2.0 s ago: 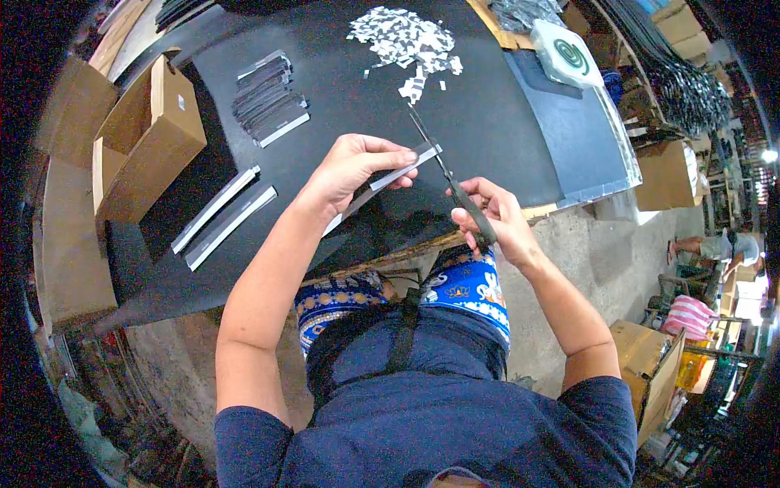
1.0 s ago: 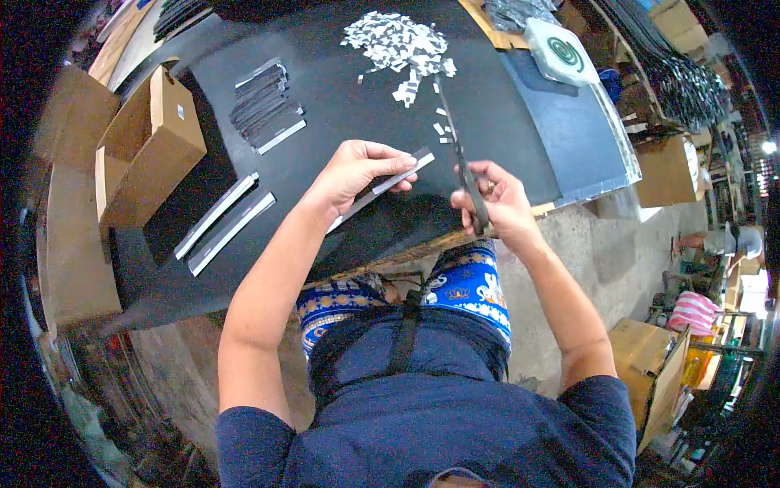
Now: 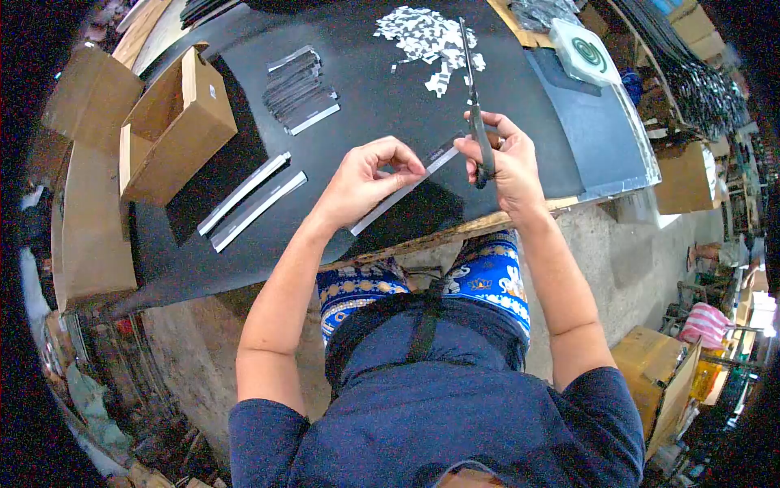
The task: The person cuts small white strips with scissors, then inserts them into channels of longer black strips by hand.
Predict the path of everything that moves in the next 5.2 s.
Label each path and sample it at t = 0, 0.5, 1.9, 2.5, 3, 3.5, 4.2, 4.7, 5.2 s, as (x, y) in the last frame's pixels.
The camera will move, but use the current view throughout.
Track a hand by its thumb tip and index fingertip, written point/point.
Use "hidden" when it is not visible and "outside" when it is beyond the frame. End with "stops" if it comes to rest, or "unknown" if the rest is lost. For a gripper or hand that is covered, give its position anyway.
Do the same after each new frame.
black-handled scissors: (475, 112) (466, 114) (458, 237) (459, 234) (452, 233) (443, 226) (468, 234) (490, 224) (491, 222)
bunch of black and white strips: (407, 184) (405, 204) (388, 206) (391, 205) (389, 208) (384, 202) (412, 198) (448, 198) (426, 211)
left hand: (415, 178)/(416, 173) (410, 206)/(422, 186) (395, 206)/(411, 180) (399, 203)/(414, 179) (398, 203)/(410, 181) (389, 191)/(392, 161) (421, 183)/(422, 192) (459, 185)/(458, 193) (460, 189)/(458, 198)
right hand: (458, 142)/(467, 117) (454, 146)/(459, 121) (467, 280)/(464, 251) (466, 275)/(462, 247) (456, 268)/(457, 248) (446, 258)/(447, 244) (465, 266)/(467, 249) (480, 251)/(488, 242) (483, 251)/(488, 239)

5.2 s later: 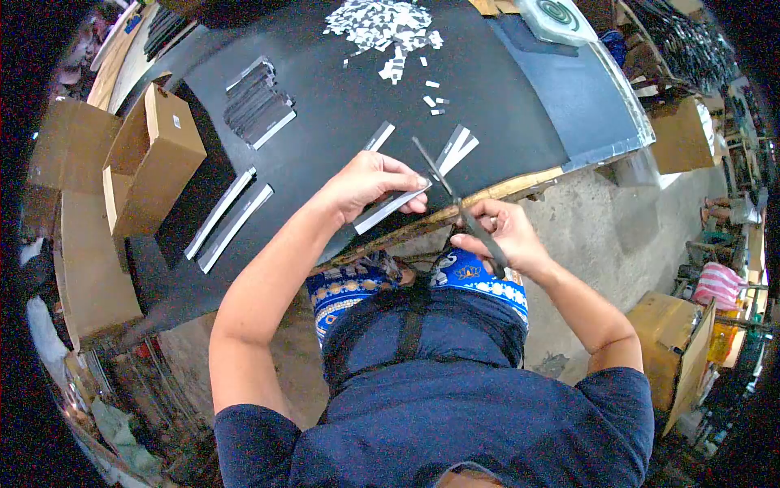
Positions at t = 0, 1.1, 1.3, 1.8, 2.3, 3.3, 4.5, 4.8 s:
black-handled scissors: (462, 209) (514, 112) stops
bunch of black and white strips: (390, 206) (391, 188) (386, 188) (369, 187) (371, 191) (350, 193) stops
short black and white strip: (379, 138) (379, 138) (379, 138) (379, 138) (377, 146) (362, 183) stops
left hand: (423, 179)/(423, 187) (386, 191)/(387, 142) (374, 192)/(384, 159) (341, 205)/(340, 192) (340, 205)/(339, 195) (332, 200)/(331, 191) unknown
right hand: (455, 241)/(462, 227) (411, 187)/(404, 179) (410, 187)/(402, 181) (410, 177)/(405, 169) (391, 144)/(377, 127) (374, 194)/(374, 190) (375, 188)/(374, 185) (375, 188)/(374, 185)

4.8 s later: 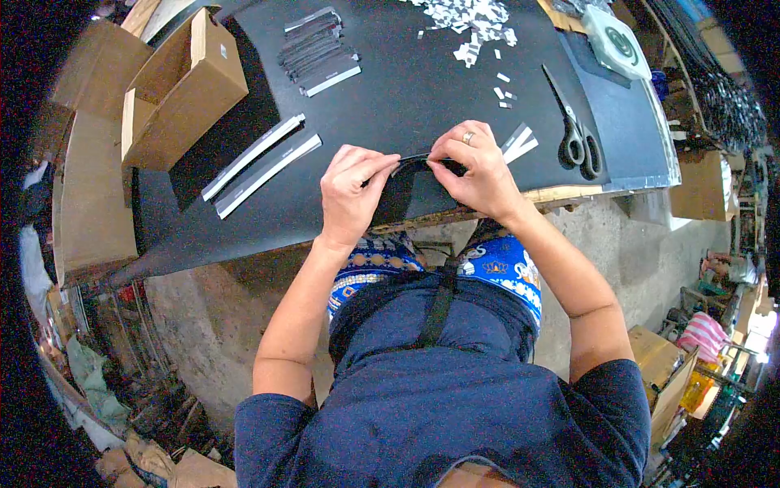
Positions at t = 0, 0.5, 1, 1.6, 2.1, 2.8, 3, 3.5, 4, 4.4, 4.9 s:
black-handled scissors: (572, 122) (572, 122) (572, 122) (572, 122) (572, 122) (572, 122) (572, 122) (572, 122) (569, 116) (576, 139) (510, 134)
bunch of black and white strips: (413, 159) (413, 159) (413, 159) (412, 159) (408, 159) (436, 169) (443, 168) (453, 174) (421, 133) (431, 82) (417, 75)
short black and white strip: (414, 156) (414, 157) (414, 156) (413, 156) (410, 157) (436, 169) (442, 168) (453, 174) (421, 134) (431, 82) (417, 75)
left hand: (390, 166)/(395, 156) (391, 166)/(395, 157) (391, 167)/(396, 158) (390, 168)/(396, 157) (400, 167)/(402, 146) (423, 174)/(424, 166) (440, 172)/(440, 166) (438, 174)/(437, 171) (422, 127)/(422, 127) (433, 74)/(434, 78) (417, 67)/(421, 72)
right hand: (438, 163)/(440, 160) (435, 165)/(440, 160) (435, 163)/(441, 160) (434, 161)/(438, 156) (441, 157)/(427, 151) (450, 159)/(443, 136) (451, 162)/(443, 137) (460, 187)/(452, 159) (563, 135)/(572, 110) (579, 155)/(593, 141) (508, 146)/(509, 138)

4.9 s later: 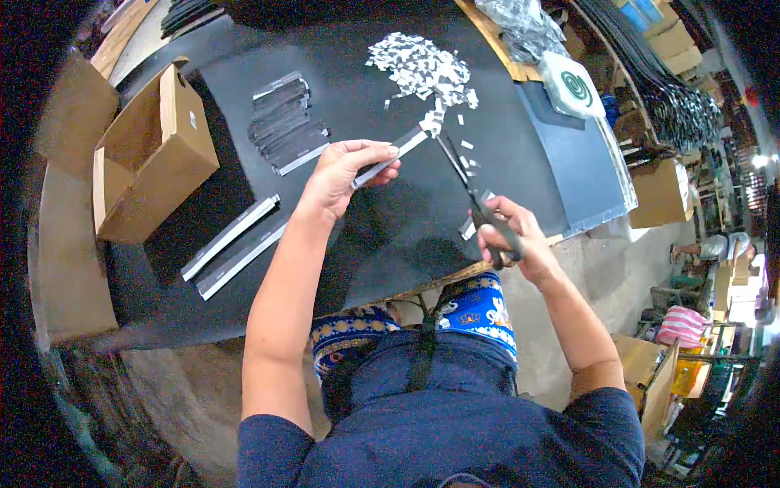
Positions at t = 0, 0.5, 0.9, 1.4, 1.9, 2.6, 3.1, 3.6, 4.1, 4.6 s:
black-handled scissors: (477, 205) (447, 188) (447, 187) (447, 186) (448, 187) (449, 188) (458, 155) (452, 150) (470, 124) (431, 152)
bunch of black and white strips: (390, 157) (399, 167) (400, 167) (400, 169) (399, 169) (399, 170) (416, 194) (432, 187) (404, 133) (388, 154)
short black and white strip: (390, 157) (396, 169) (398, 169) (398, 171) (397, 170) (397, 171) (416, 194) (432, 187) (404, 133) (388, 154)
left hand: (390, 150)/(393, 152) (401, 157)/(404, 160) (402, 159)/(404, 161) (403, 159)/(405, 161) (401, 158)/(405, 159) (401, 158)/(404, 161) (421, 183)/(420, 182) (428, 189)/(427, 188) (397, 141)/(407, 136) (377, 132)/(390, 128)
right hand: (479, 226)/(477, 213) (442, 213)/(447, 200) (442, 210)/(447, 197) (443, 211)/(450, 199) (441, 211)/(449, 195) (443, 213)/(450, 199) (445, 192)/(455, 168) (440, 186)/(451, 156) (439, 144)/(461, 130) (407, 176)/(429, 159)

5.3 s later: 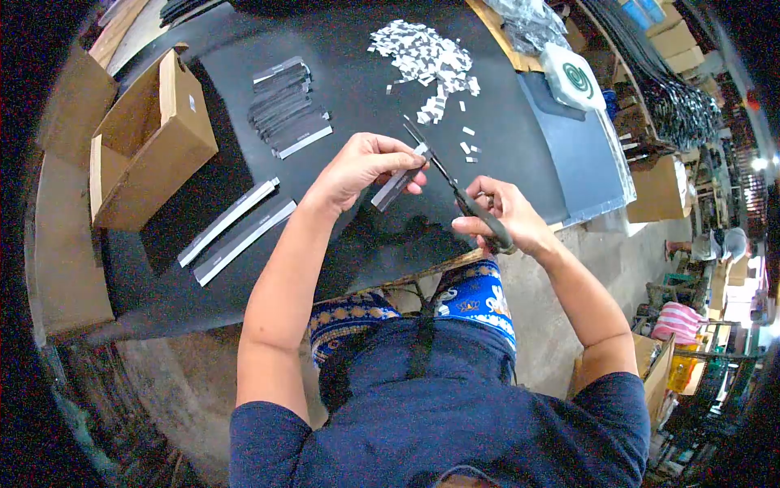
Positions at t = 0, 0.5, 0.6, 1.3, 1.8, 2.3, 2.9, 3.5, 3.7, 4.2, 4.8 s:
black-handled scissors: (461, 194) (456, 193) (456, 194) (457, 195) (456, 195) (457, 195) (458, 196) (528, 150) (532, 162) stops
bunch of black and white strips: (400, 179) (399, 184) (399, 184) (400, 186) (400, 186) (401, 186) (401, 186) (404, 176) (401, 170) (401, 159) (403, 159)
short black and white strip: (400, 179) (398, 183) (398, 184) (399, 185) (400, 186) (400, 186) (400, 186) (404, 177) (402, 171) (404, 160) (427, 153)
right hand: (451, 225)/(464, 208) (449, 225)/(461, 207) (450, 225)/(461, 208) (448, 225)/(460, 208) (450, 226)/(461, 210) (448, 227)/(463, 211) (453, 224)/(465, 210) (520, 165)/(542, 155) (531, 177)/(548, 168) (413, 178)/(427, 170) (429, 156)/(430, 156)

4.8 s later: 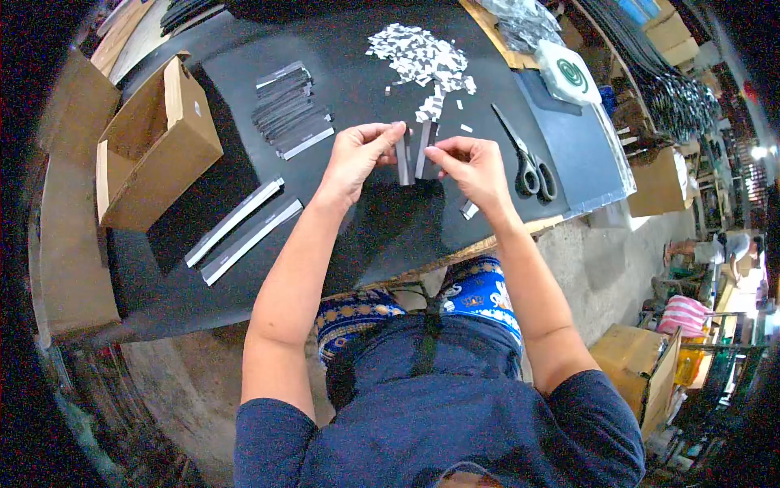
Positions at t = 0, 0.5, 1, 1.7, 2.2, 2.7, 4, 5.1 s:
bunch of black and white strips: (403, 156) (387, 129) (394, 150) (394, 226) (381, 221) (391, 220) (313, 139) (310, 142)
short black and white strip: (425, 149) (425, 172) stops
pair of short black and white strips: (470, 207) (470, 207) (498, 213) (437, 202) (397, 226) (404, 222) (316, 136) (309, 139)
left hand: (401, 126)/(406, 134) (363, 110)/(361, 108) (366, 137)/(363, 127) (365, 230)/(369, 222) (363, 228)/(367, 218) (368, 225)/(373, 198) (293, 155)/(289, 137) (261, 246)/(252, 230)
right hand: (428, 152)/(429, 153) (482, 189)/(470, 176) (492, 212)/(490, 199) (427, 198)/(425, 187) (393, 207)/(384, 201) (431, 188)/(413, 167) (404, 217)/(403, 192) (430, 229)/(432, 189)

